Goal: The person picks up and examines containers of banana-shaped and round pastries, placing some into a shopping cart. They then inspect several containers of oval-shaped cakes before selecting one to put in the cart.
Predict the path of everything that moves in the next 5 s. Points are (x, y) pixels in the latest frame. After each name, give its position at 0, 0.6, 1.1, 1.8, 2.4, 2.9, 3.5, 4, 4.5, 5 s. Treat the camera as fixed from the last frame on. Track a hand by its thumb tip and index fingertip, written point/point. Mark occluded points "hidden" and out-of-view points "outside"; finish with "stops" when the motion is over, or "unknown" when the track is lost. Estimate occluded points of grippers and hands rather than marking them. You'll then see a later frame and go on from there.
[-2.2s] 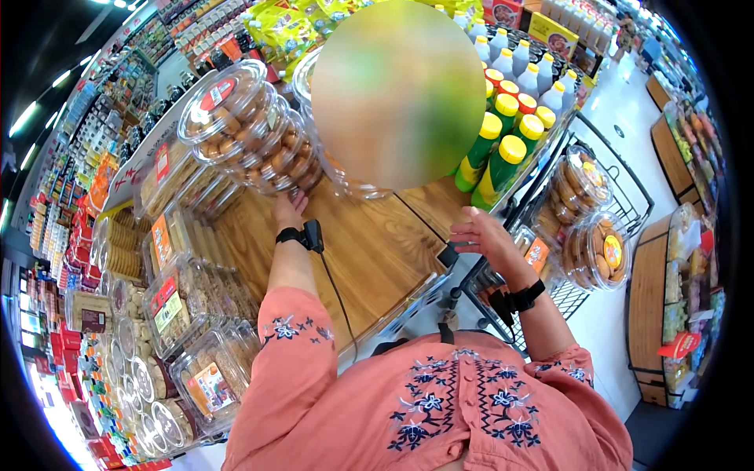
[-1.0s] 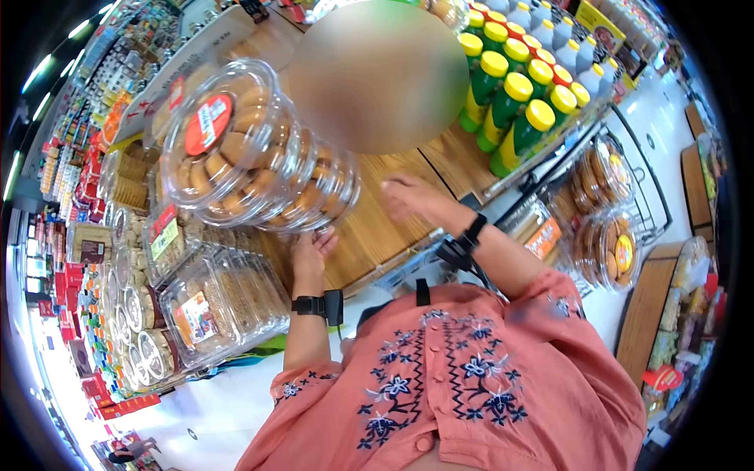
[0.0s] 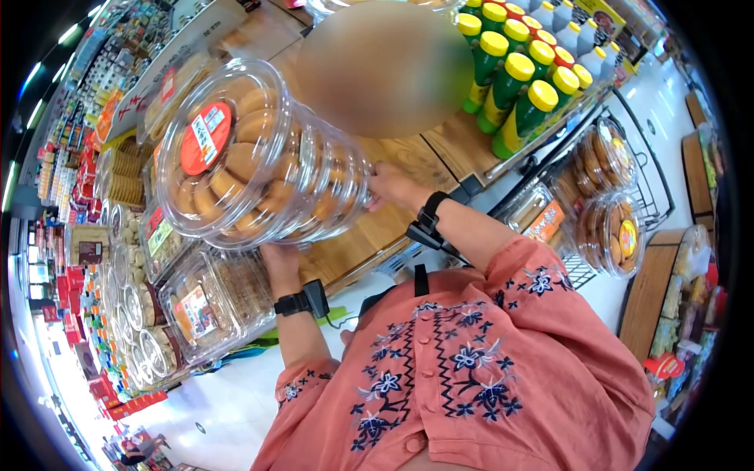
round clear cake container with red label: (224, 146) (277, 144) (320, 134) (369, 117) (377, 113) (380, 111) (329, 90) (282, 117) stops
round clear cake container with red label: (283, 177) (350, 189) hidden hidden hidden hidden (419, 180) stops
round clear cake container with red label: (315, 180) (381, 190) hidden hidden hidden hidden hidden hidden hidden hidden
round clear cake container with red label: (338, 181) (403, 188) hidden hidden hidden hidden hidden hidden hidden hidden
round clear cake container with red label: (358, 181) (418, 188) hidden hidden hidden hidden hidden hidden hidden hidden
left hand: (260, 226)/(270, 211) (304, 227)/(319, 214) (329, 225)/(343, 214) (363, 216)/(378, 209) (234, 171)/(250, 153) (257, 149)/(257, 127) (210, 160)/(211, 127) (231, 203)/(189, 175) (190, 206)/(187, 170) (191, 201)/(187, 174)
right hand: (357, 177)/(363, 186) (411, 181)/(415, 187) (429, 164)/(436, 169) (465, 149)/(463, 153) (519, 114)/(508, 103) (513, 111)/(497, 91) (497, 33)/(459, 20) (464, 46)/(394, 30) (453, 60)/(382, 45) (447, 59)/(385, 48)

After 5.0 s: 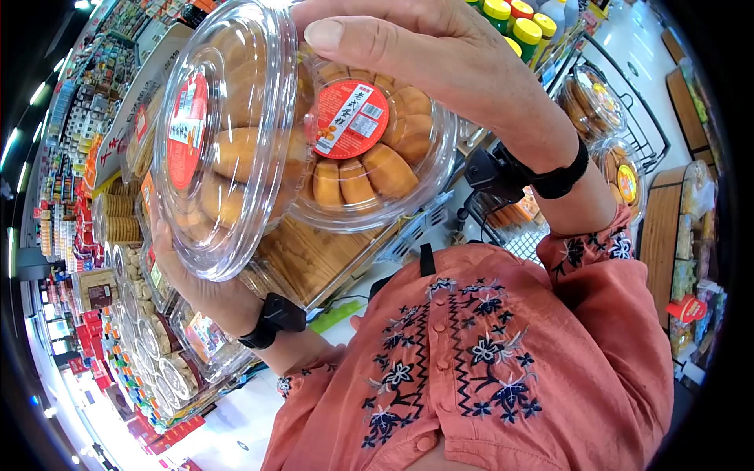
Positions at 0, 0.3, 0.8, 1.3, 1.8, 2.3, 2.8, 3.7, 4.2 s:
round clear cake container with red label: (226, 139) (229, 138) (233, 139) (236, 144) (233, 141) (228, 139) (219, 143) (170, 139) (242, 133)
left hand: (165, 229)/(160, 205) (170, 227)/(160, 207) (164, 230)/(161, 196) (170, 229)/(170, 198) (188, 233)/(172, 209) (193, 240)/(173, 218) (182, 242)/(169, 210) (163, 197)/(164, 176) (227, 160)/(228, 154)
right hand: (323, 34)/(279, 46) (326, 34)/(279, 40) (328, 40)/(286, 44) (331, 58)/(310, 54) (319, 74)/(306, 52) (331, 76)/(319, 48) (323, 77)/(310, 51) (357, 96)/(339, 78) (400, 90)/(386, 72)

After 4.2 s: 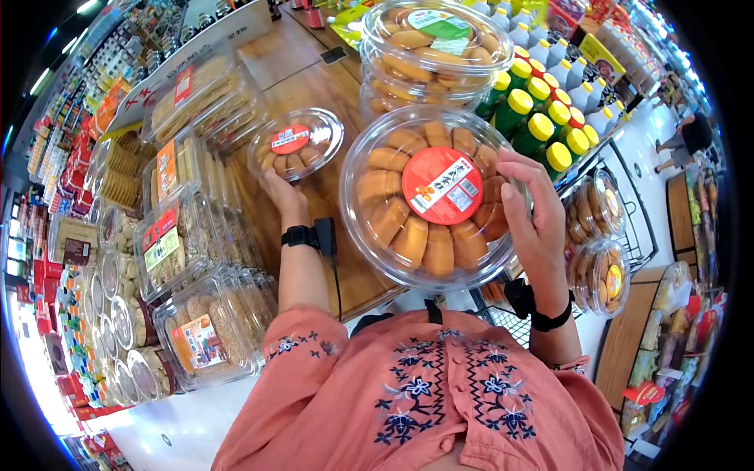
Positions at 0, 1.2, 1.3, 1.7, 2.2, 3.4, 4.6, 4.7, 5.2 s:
round clear cake container with red label: (295, 144) (363, 147) stops
round clear cake container with red label: (436, 193) (428, 193) (430, 194) (456, 188) (478, 184) (486, 181) (519, 190) (526, 191) (533, 191)
left hand: (268, 165)/(269, 158) (357, 202)/(361, 197) (370, 205)/(374, 200) (403, 212)/(407, 208) (425, 228)/(425, 222) outside/(470, 470) (412, 170)/(405, 183) (413, 170)/(406, 183) (415, 178)/(420, 170)
right hand: (511, 187)/(506, 167) (508, 248)/(496, 233) (506, 248)/(495, 230) (521, 224)/(511, 209) (528, 212)/(527, 189) (579, 178)/(564, 171) (593, 180)/(575, 179) (598, 181)/(579, 180) (593, 177)/(575, 177)

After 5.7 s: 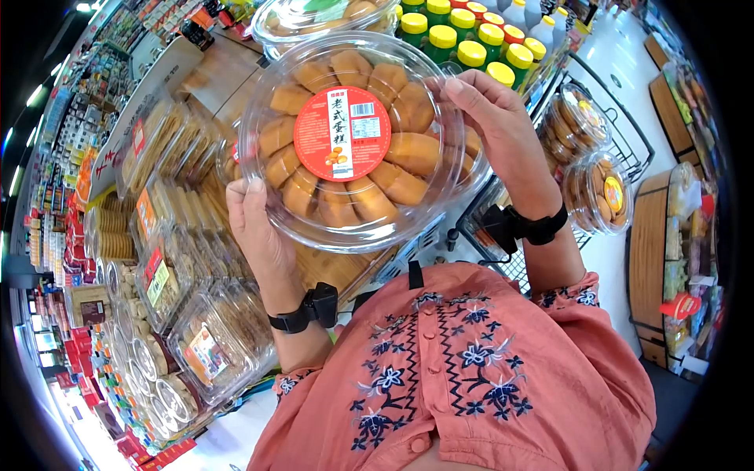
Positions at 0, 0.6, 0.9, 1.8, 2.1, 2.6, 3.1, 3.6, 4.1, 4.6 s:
round clear cake container with red label: (349, 141) (308, 158) (251, 161) (214, 153) (223, 147) stops
round clear cake container with red label: (474, 153) (474, 153) (474, 153) (474, 153) (474, 153) (474, 153) (365, 154) (370, 157) (377, 164) (320, 167)
left hand: (254, 182)/(256, 191) (239, 198)/(255, 177) (255, 213)/(274, 191) (193, 192)/(198, 182) (200, 179)/(205, 169) (197, 184)/(201, 181) (281, 162)/(299, 162) (293, 108)/(305, 114) (286, 123)/(295, 125) (242, 122)/(257, 111)
right hand: (458, 81)/(440, 92) (406, 118)/(383, 102) (282, 251)/(245, 209) (337, 197)/(321, 163) (381, 176)/(366, 145) (452, 133)/(444, 114) (461, 120)/(457, 131) (469, 156)/(460, 178) (466, 142)/(466, 161) (421, 162)/(409, 158)

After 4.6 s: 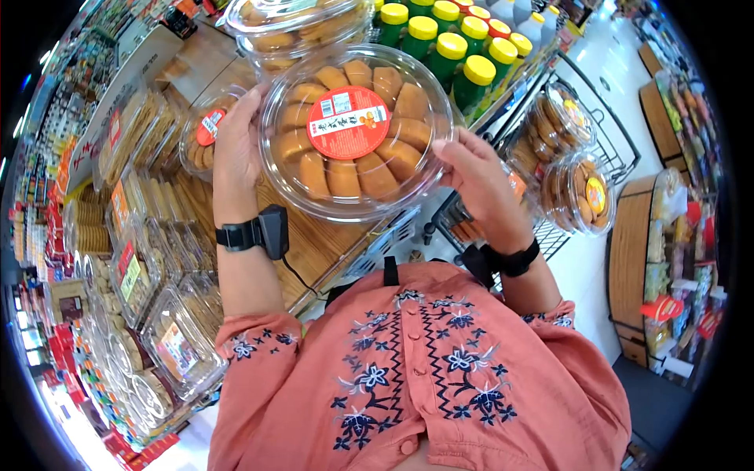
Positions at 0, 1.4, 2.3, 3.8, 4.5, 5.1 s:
round clear cake container with red label: (353, 131) (282, 134) (223, 149) (201, 124) (207, 125) (198, 129)
left hand: (251, 93)/(266, 85) (214, 181)/(217, 151) (188, 205)/(195, 183) (186, 150)/(199, 154) (185, 175)/(197, 170) (190, 176)/(197, 176)
right hand: (442, 139)/(427, 137) (349, 148)/(336, 144) (264, 150)/(265, 157) (228, 109)/(243, 108) (235, 103)/(237, 110) (225, 113)/(229, 119)

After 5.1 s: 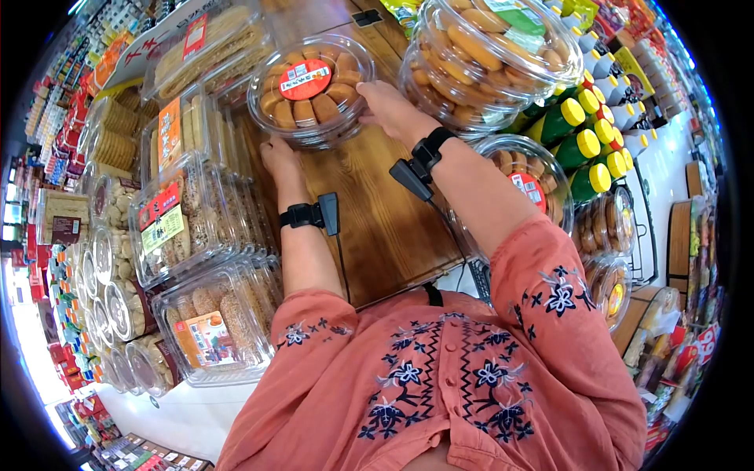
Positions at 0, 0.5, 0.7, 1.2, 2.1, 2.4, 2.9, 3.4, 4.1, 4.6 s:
round clear cake container with red label: (310, 85) (329, 88) stops
round clear cake container with red label: (524, 186) (524, 186) (524, 186) (516, 205) (527, 208) (531, 211) (516, 218) (487, 195) (418, 208) (417, 201)
left hand: (273, 132)/(277, 134) (303, 154)/(314, 156) (392, 163)/(397, 168) (470, 172)/(463, 169) (479, 192)/(471, 192) (480, 212)/(474, 212) (470, 238)/(464, 225) (430, 230)/(428, 201) (355, 235)/(369, 213) (352, 226)/(365, 206)
right hand: (355, 84)/(352, 91) (409, 195)/(388, 178) (544, 226)/(520, 227) (575, 251)/(564, 253) (587, 242)/(582, 245) (594, 235)/(589, 235) (593, 222)/(584, 220) (584, 189)/(565, 183) (501, 223)/(493, 187) (501, 215)/(493, 181)

